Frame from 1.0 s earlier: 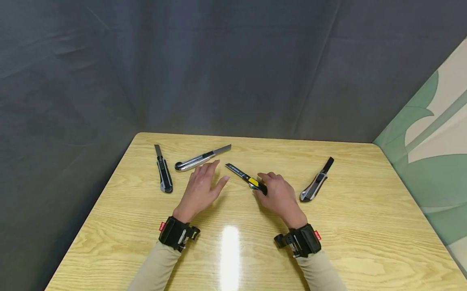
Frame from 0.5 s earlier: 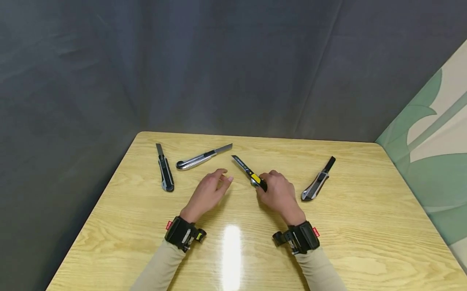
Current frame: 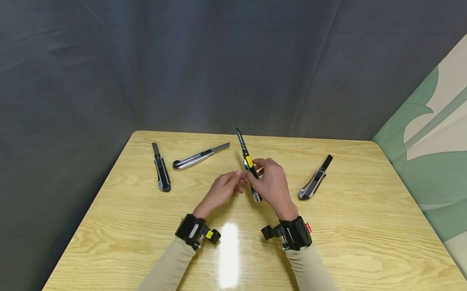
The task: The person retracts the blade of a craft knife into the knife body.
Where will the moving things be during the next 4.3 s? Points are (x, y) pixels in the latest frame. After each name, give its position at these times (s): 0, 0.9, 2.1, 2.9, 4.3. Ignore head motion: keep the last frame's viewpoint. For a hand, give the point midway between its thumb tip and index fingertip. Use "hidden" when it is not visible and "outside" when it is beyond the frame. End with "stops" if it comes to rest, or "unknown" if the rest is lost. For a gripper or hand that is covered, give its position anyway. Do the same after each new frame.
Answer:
black craft knife with yellow slider: (250, 167) (236, 170) (238, 176) stops
left hand: (248, 174) (240, 165) (245, 172) (245, 175) (246, 170)
right hand: (255, 167) (240, 164) (243, 166) stops

